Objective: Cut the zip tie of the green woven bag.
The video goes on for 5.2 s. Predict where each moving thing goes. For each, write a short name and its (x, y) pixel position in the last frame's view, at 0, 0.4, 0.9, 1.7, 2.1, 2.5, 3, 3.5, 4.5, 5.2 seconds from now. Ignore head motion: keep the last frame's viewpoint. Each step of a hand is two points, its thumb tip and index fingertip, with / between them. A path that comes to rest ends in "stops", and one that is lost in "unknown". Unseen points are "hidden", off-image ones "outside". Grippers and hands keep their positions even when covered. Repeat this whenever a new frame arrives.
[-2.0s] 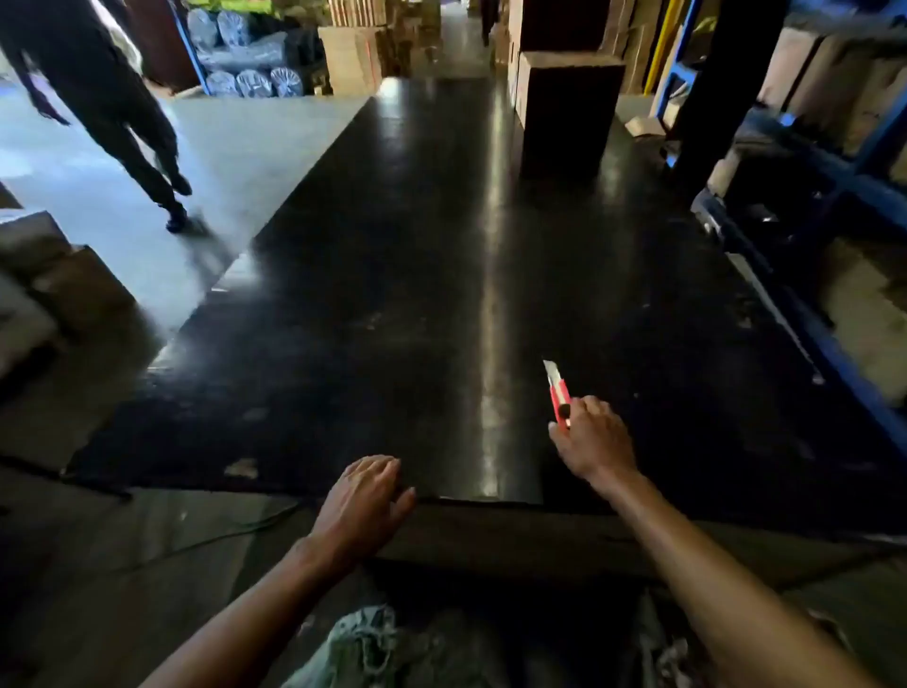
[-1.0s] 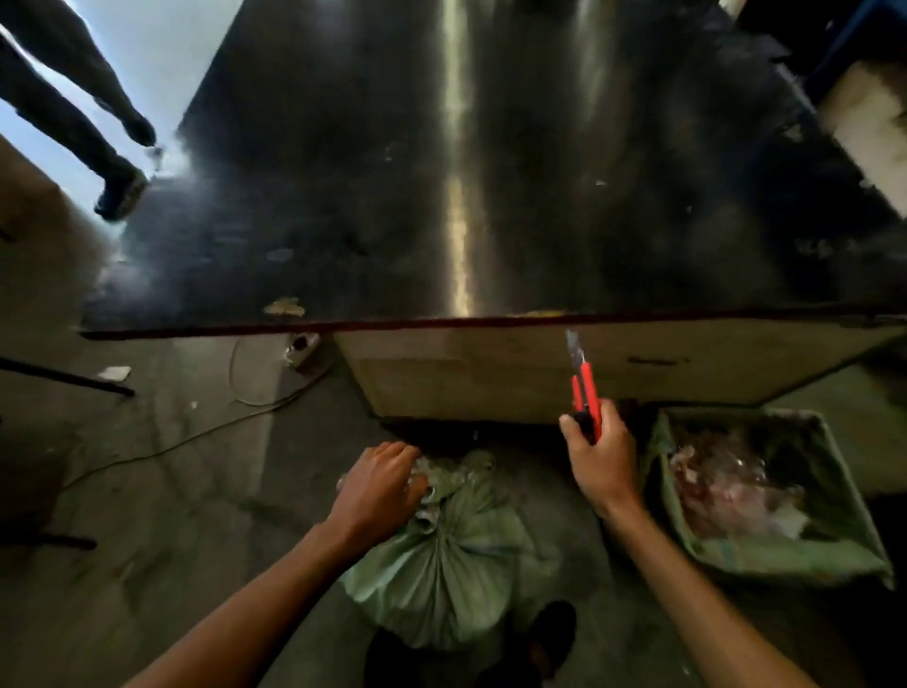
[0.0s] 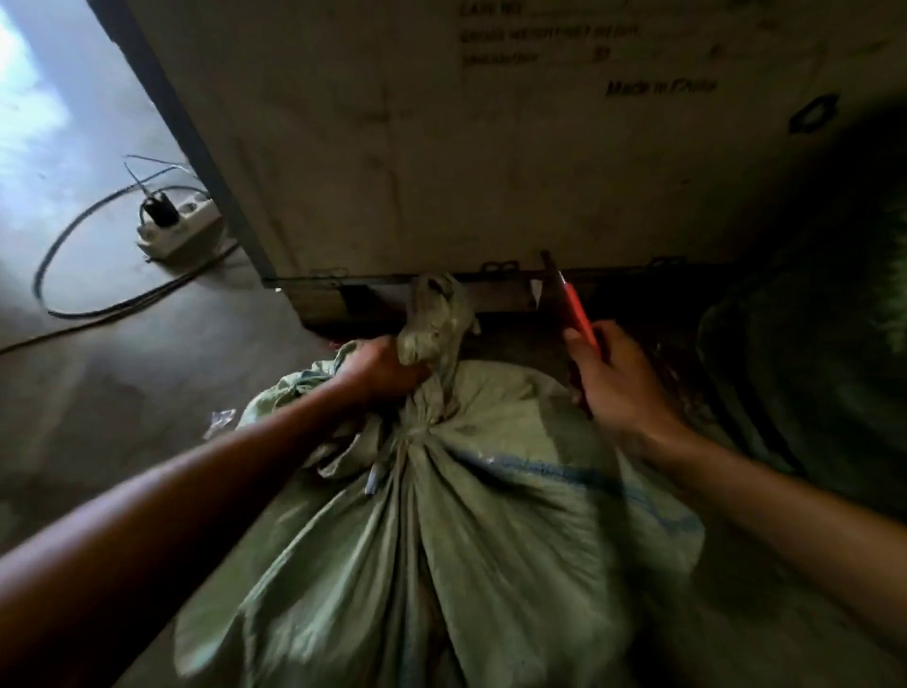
red utility knife: (577, 312) (451, 376) (452, 422) (448, 407) (446, 403) (450, 390) (435, 291) (425, 376) (448, 411) (446, 379)
green woven bag: (432, 525) (392, 508) (387, 522) (388, 518) (388, 516) (390, 508) (391, 520) (386, 502) stops
left hand: (435, 367)/(406, 356) (340, 308)/(324, 331) (299, 299)/(305, 315) (298, 289)/(300, 307) (292, 287)/(288, 315) (286, 280)/(280, 311) (301, 298)/(297, 326) (290, 289)/(289, 286) (288, 279)/(282, 276) (277, 272)/(280, 293)
right hand: (567, 327)/(563, 344) (432, 397)/(446, 367) (455, 453)/(460, 402) (470, 446)/(469, 390) (468, 441)/(472, 387) (463, 424)/(472, 370) (422, 323)/(453, 276) (406, 412)/(421, 360) (448, 446)/(461, 399) (455, 417)/(471, 375)

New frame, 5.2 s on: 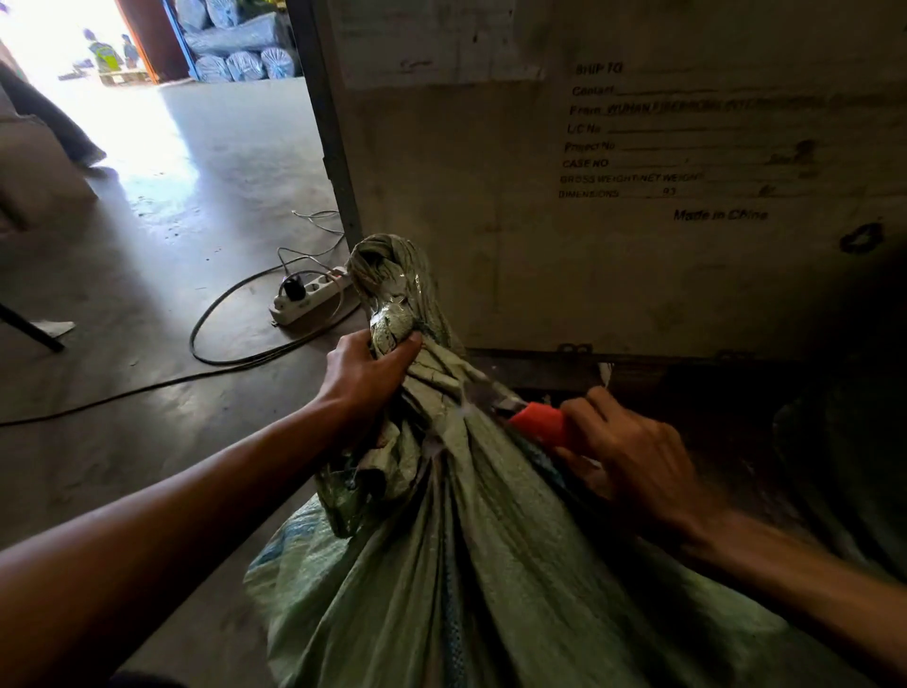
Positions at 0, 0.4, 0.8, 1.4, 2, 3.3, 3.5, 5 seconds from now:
red utility knife: (543, 423) (594, 385) (574, 277) (555, 322) (509, 360) (557, 290) (576, 284) (531, 345)
green woven bag: (468, 546) (464, 524) (509, 470) (469, 475) (458, 496) (495, 468) (497, 470) (462, 493)
left hand: (420, 330)/(415, 347) (421, 331)/(411, 330) (511, 374)/(473, 347) (390, 286)/(405, 294) (388, 292)/(402, 297) (473, 361)/(468, 286) (490, 352)/(459, 278) (440, 316)/(407, 306)
right hand: (549, 455)/(564, 421) (581, 404)/(597, 373) (510, 295)/(516, 287) (519, 335)/(526, 351) (487, 375)/(497, 400) (519, 337)/(508, 306) (533, 319)/(537, 304) (519, 365)/(524, 381)

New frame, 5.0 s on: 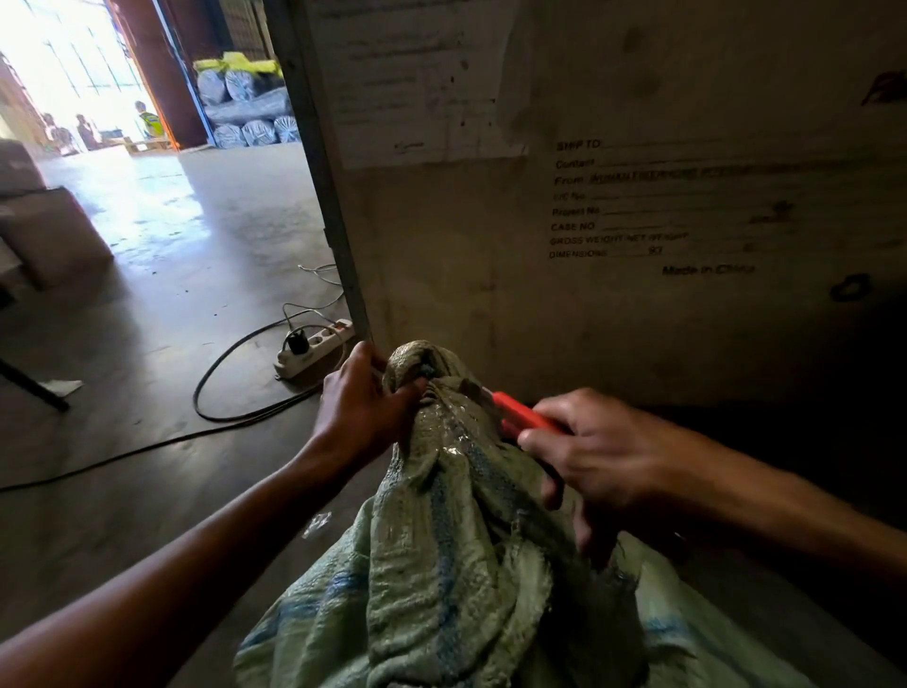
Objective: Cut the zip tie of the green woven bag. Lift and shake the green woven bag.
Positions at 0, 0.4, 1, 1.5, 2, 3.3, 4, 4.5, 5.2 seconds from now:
red utility knife: (523, 416) (505, 430) (507, 482) (547, 374) (587, 365) hidden hidden hidden hidden
green woven bag: (461, 567) (459, 578) (456, 583) (479, 550) (494, 547) (529, 563) (517, 346) hidden hidden
left hand: (434, 381)/(402, 371) (434, 381)/(398, 373) (418, 359)/(391, 365) (484, 378)/(454, 351) (476, 442)/(472, 377) (570, 382)/(584, 333) (473, 132)/(456, 94) unknown
right hand: (512, 436)/(517, 452) (488, 491)/(502, 492) (510, 494)/(517, 505) (495, 433)/(519, 379) (555, 427)/(551, 390) (590, 462)/(595, 414) (547, 277)/(547, 256) unknown

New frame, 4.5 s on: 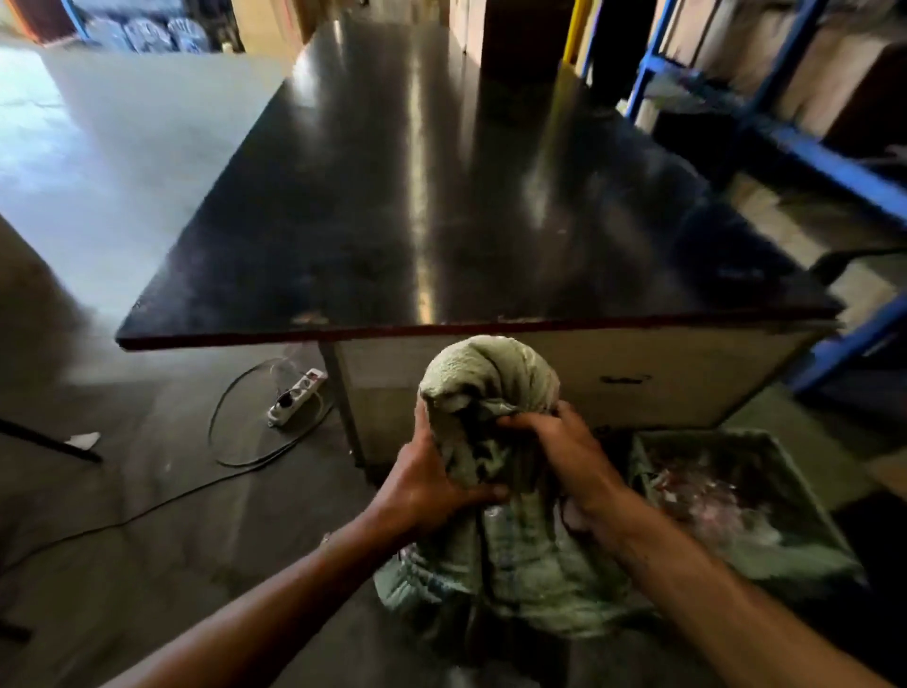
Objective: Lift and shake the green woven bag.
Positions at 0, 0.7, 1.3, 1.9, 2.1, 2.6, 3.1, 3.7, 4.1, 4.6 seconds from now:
green woven bag: (503, 518) outside outside hidden hidden hidden hidden hidden hidden hidden
left hand: (508, 497)/(452, 391) outside unknown
right hand: (496, 414)/(506, 399) outside unknown

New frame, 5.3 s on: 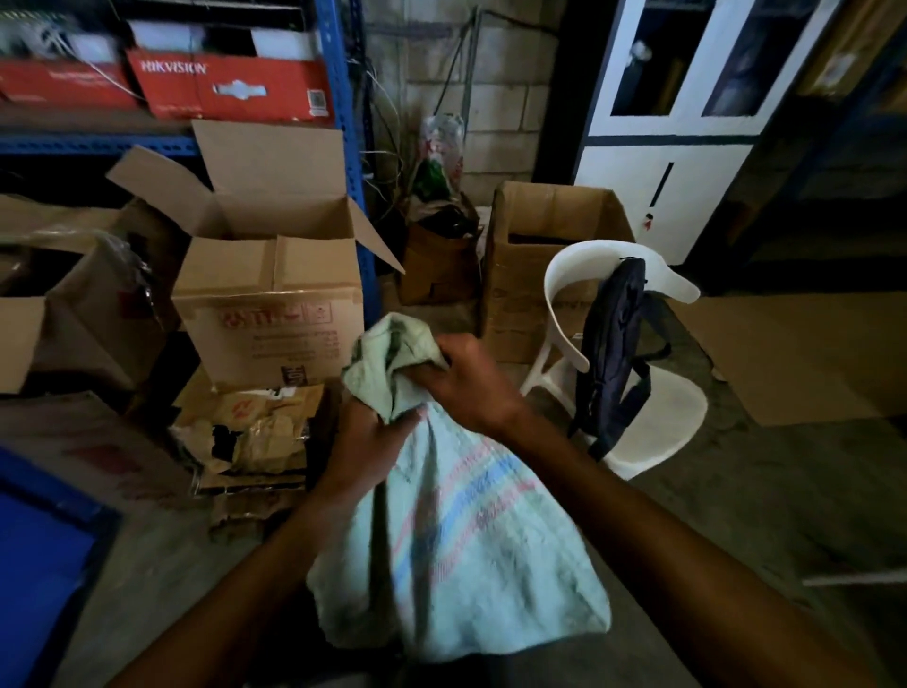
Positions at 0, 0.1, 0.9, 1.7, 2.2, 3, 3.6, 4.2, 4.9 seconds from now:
green woven bag: (461, 518) (458, 503) (349, 479) (233, 445) (216, 405) (114, 226) (186, 305) (260, 340) (126, 563)
left hand: (428, 404)/(401, 367) (409, 392)/(388, 354) (185, 427)/(143, 392) outside outside outside (103, 173)/(83, 115) (235, 213)/(130, 94) unknown
right hand: (402, 364)/(404, 363) (413, 395)/(420, 357) (425, 362)/(420, 359) (392, 274)/(372, 258) (388, 193)/(387, 197) (33, 146)/outside (54, 76)/(75, 75) (228, 212)/(155, 103) outside

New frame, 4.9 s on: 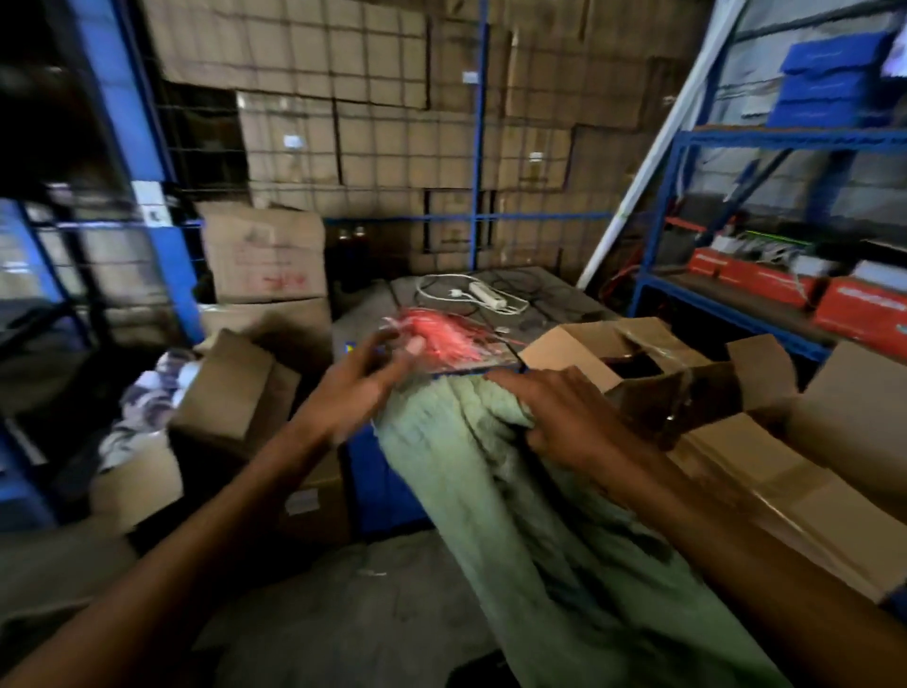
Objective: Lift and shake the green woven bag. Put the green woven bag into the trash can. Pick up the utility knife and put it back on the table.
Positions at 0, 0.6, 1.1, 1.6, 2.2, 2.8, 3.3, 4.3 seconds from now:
green woven bag: (546, 532) (112, 468) outside outside (17, 670) hidden hidden hidden
left hand: (450, 386)/(424, 346) outside/(38, 446) outside outside outside outside outside unknown
right hand: (527, 424)/(480, 361) (125, 453)/(85, 344) outside outside outside outside outside outside

